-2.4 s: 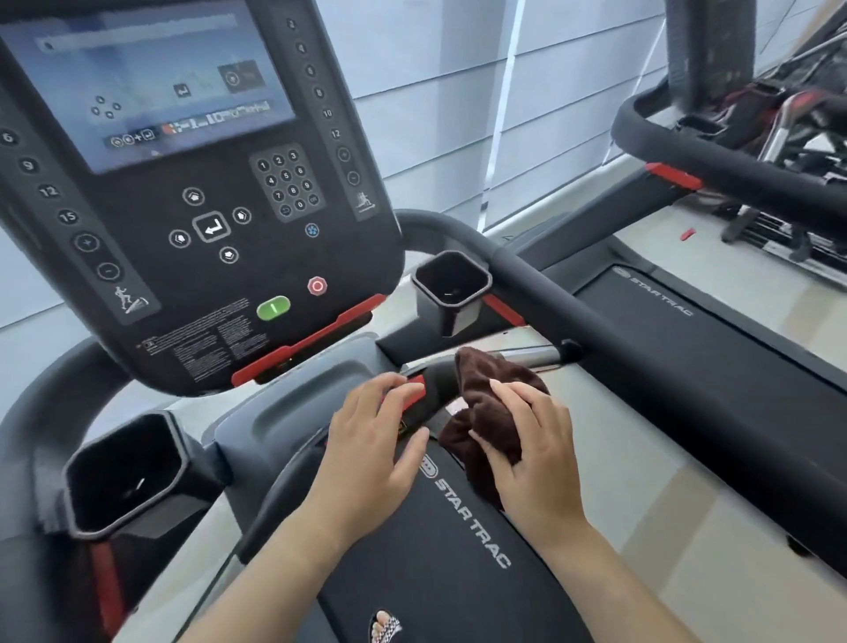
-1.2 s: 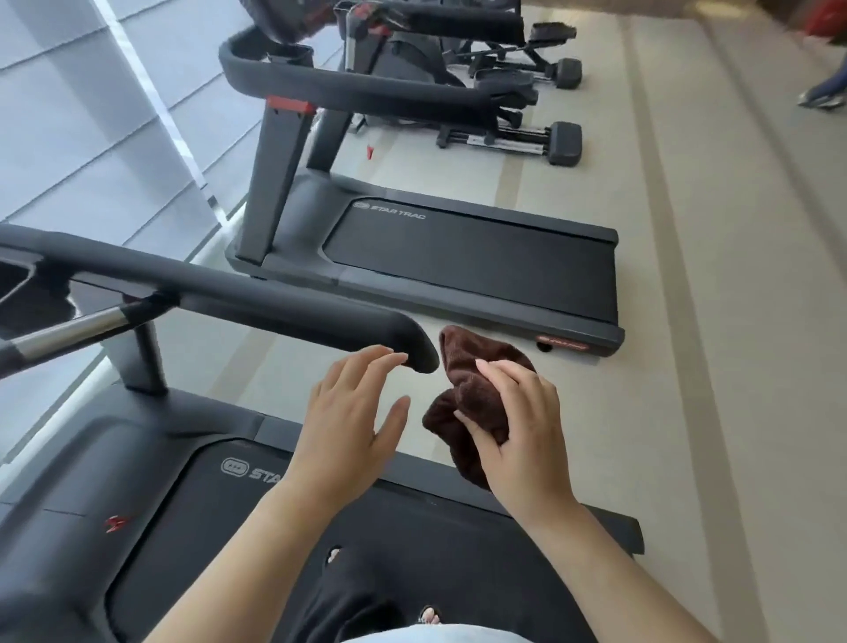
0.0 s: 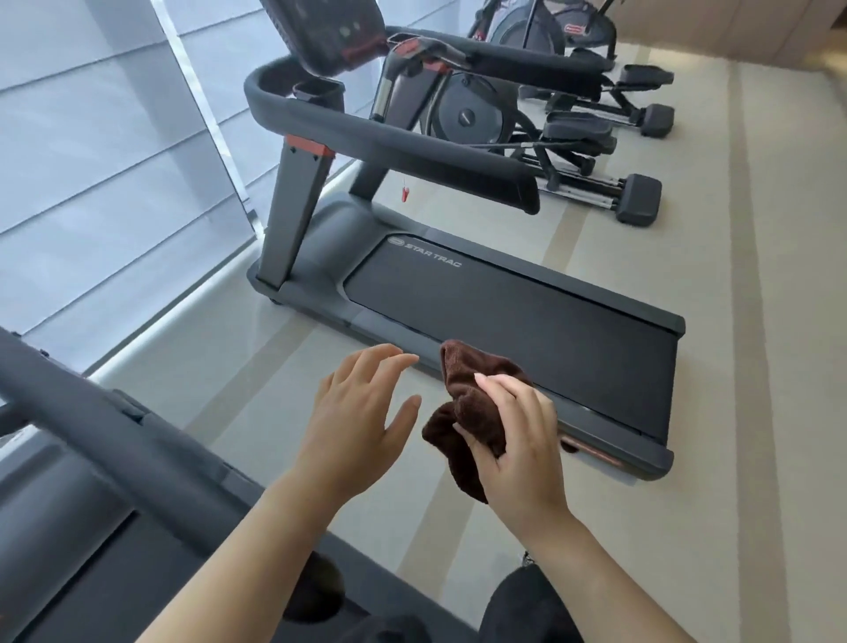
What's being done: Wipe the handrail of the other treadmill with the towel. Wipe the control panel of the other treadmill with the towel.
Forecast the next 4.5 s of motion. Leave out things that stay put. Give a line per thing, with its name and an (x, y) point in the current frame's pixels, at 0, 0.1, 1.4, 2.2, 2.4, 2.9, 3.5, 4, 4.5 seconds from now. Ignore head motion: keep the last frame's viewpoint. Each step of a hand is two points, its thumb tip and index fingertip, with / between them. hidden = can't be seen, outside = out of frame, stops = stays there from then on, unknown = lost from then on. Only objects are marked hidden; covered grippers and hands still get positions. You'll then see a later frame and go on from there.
dark brown towel: (472, 411) (477, 389) (574, 293) (660, 231) (652, 214) (590, 120) (560, 83) (491, 32) outside
left hand: (415, 394)/(412, 361) (437, 372)/(428, 341) (549, 286)/(533, 277) (647, 232)/(624, 227) (638, 215)/(618, 211) (584, 119)/(564, 123) (555, 75)/(535, 84) (480, 31)/(463, 39) (423, 18)/(406, 27)
right hand: (465, 417)/(478, 376) (470, 394)/(479, 356) (571, 296)/(572, 275) (658, 236)/(656, 215) (651, 218)/(648, 200) (590, 124)/(582, 110) (559, 87)/(551, 74) (490, 35)/(482, 23) (429, 1)/outside

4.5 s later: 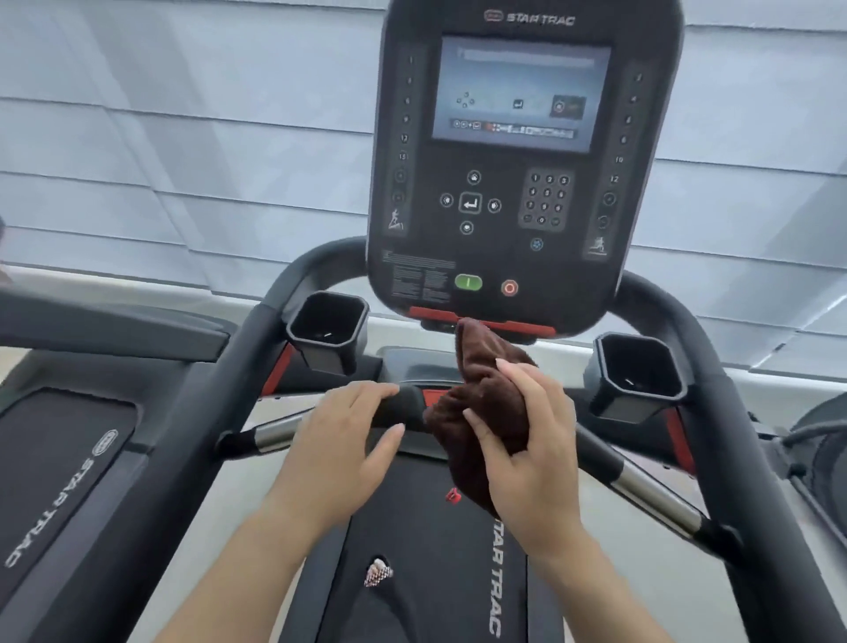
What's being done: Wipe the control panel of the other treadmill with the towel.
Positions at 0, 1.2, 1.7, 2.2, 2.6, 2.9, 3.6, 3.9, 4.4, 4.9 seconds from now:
dark brown towel: (486, 402) (569, 258) (603, 233) (566, 256) (530, 272) (523, 234) (481, 215) (484, 154) (487, 91) (501, 56)
left hand: (401, 427)/(399, 392) (476, 257)/(478, 248) (509, 221)/(505, 211) (488, 242)/(501, 205) (468, 266)/(478, 215) (459, 273)/(466, 220) (419, 219)/(432, 168) (420, 173)/(429, 131) (429, 99)/(437, 55) (450, 28)/outside
right hand: (473, 410)/(496, 362) (561, 251)/(584, 235) (593, 233)/(614, 204) (553, 270)/(563, 237) (516, 298)/(520, 259) (511, 249)/(519, 216) (467, 231)/(476, 198) (471, 161)/(488, 129) (472, 98)/(487, 65) (488, 50)/(505, 16)

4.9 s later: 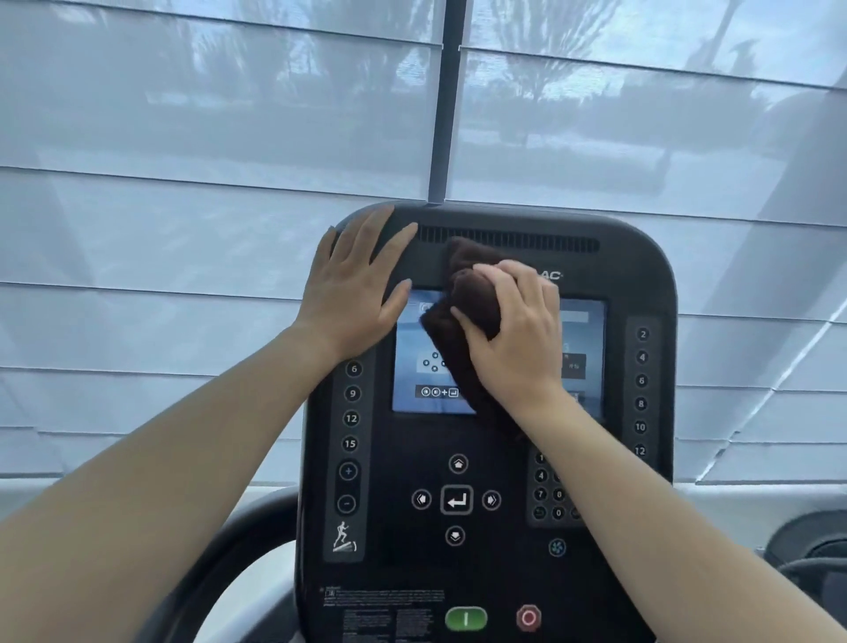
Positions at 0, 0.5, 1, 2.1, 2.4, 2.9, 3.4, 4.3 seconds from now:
dark brown towel: (476, 313) (467, 291) (435, 294) (562, 294) (567, 298) (603, 299) (635, 327) (559, 259)
left hand: (405, 278)/(406, 224) (375, 273)/(362, 219) (355, 291)/(334, 238) (477, 274)/(470, 223) (474, 272)/(470, 223) (534, 292)/(539, 237) (540, 305)/(535, 250) (443, 281)/(425, 230)
right hand: (460, 307)/(477, 269) (450, 281)/(469, 245) (416, 292)/(428, 253) (548, 281)/(564, 248) (553, 292)/(568, 260) (586, 287)/(598, 254) (619, 321)/(635, 285) (542, 241)/(560, 209)

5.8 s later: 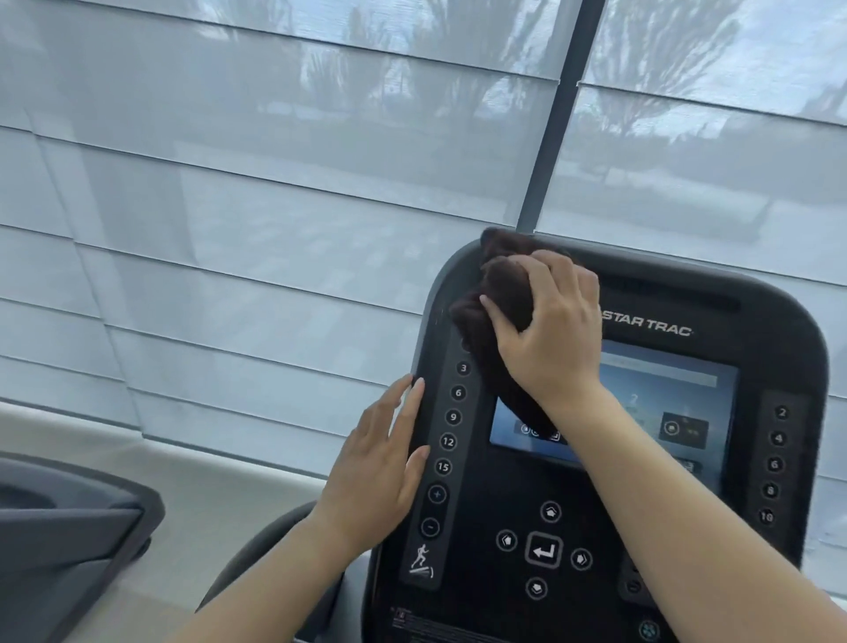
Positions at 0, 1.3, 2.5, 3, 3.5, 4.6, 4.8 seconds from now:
dark brown towel: (508, 308) (565, 463) (640, 557) (708, 564) (739, 557) (776, 560) (745, 628)
left hand: (427, 445)/(420, 381) (422, 536)/(419, 462) (520, 585)/(524, 502) (547, 605)/(545, 517) (581, 602)/(560, 515) (677, 589)/(658, 500) (630, 627)/(612, 535)
right hand: (488, 296)/(512, 265) (547, 457)/(578, 425) (625, 558)/(649, 522) (688, 560)/(717, 530) (719, 554)/(740, 517) (751, 553)/(772, 514) (721, 636)/(745, 593)

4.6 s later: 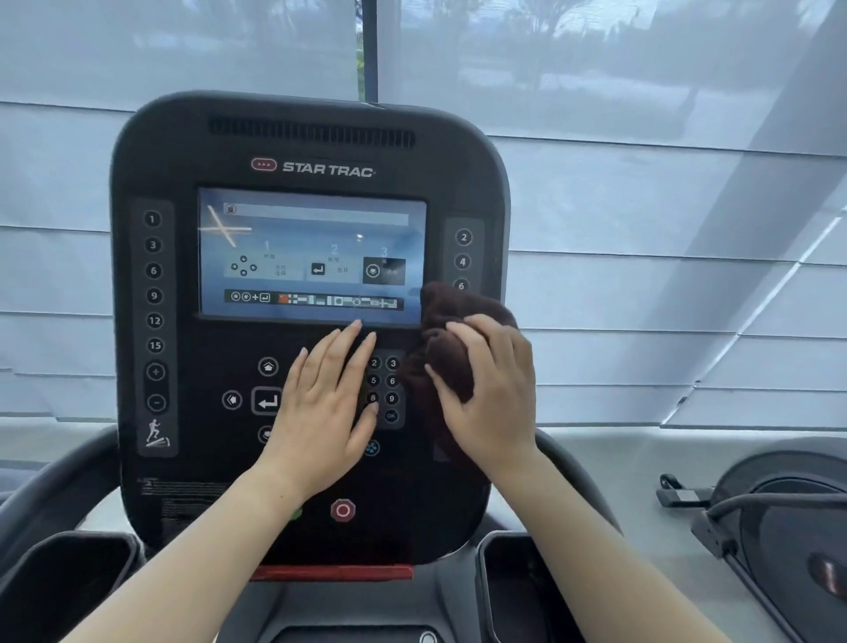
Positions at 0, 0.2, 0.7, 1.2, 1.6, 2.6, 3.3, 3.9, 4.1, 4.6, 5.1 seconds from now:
dark brown towel: (453, 363) (437, 424) (355, 480) (296, 489) (223, 430) (161, 485) (171, 447) (285, 497) (284, 503) (401, 500) (433, 477)
left hand: (373, 404)/(366, 337) (336, 443)/(331, 375) (231, 504)/(235, 432) (197, 512)/(213, 439) (132, 521)/(135, 437) (104, 583)/(129, 529) (95, 586)/(127, 528) (150, 591)/(159, 513) (212, 591)/(228, 522) (283, 574)/(292, 508) (308, 613)/(328, 547)
right hand: (434, 362)/(452, 326) (420, 436)/(437, 397) (344, 506)/(343, 460) (287, 512)/(284, 467) (208, 441)/(221, 403) (151, 492)/(161, 454) (163, 450)/(170, 414) (277, 503)/(282, 467) (289, 528)/(268, 481) (402, 515)/(393, 476) (419, 476)/(429, 444)

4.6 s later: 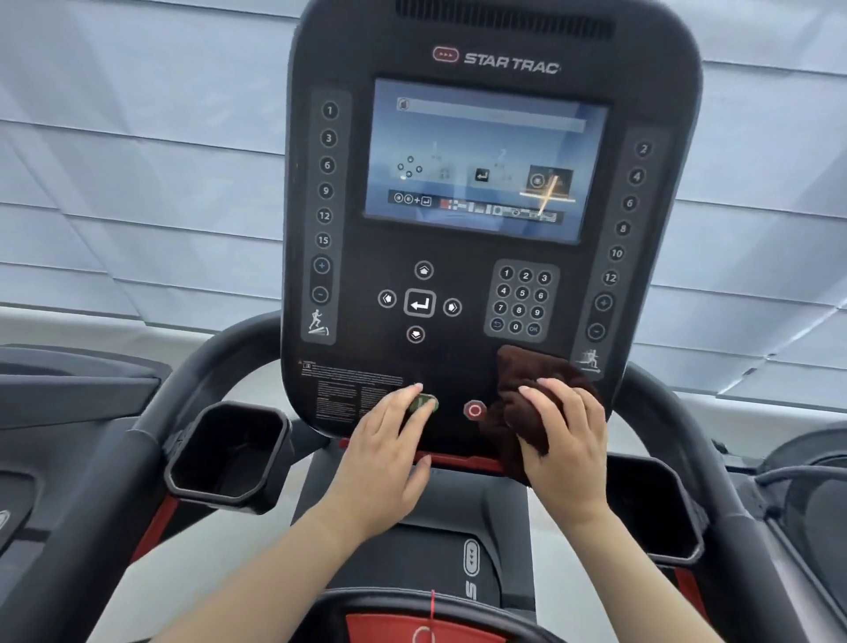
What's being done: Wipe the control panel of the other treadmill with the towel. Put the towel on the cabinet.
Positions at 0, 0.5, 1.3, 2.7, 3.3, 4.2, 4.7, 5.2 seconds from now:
dark brown towel: (529, 408) (565, 391) (537, 409) (369, 462) (417, 475) hidden hidden hidden
left hand: (424, 456)/(427, 403) (439, 491)/(454, 441) (429, 498)/(451, 443) (273, 493)/(288, 441) (324, 507)/(308, 446) unknown
right hand: (525, 422)/(527, 386) (549, 389)/(565, 360) (525, 418)/(535, 386) (355, 461)/(374, 423) (401, 474)/(407, 428) unknown

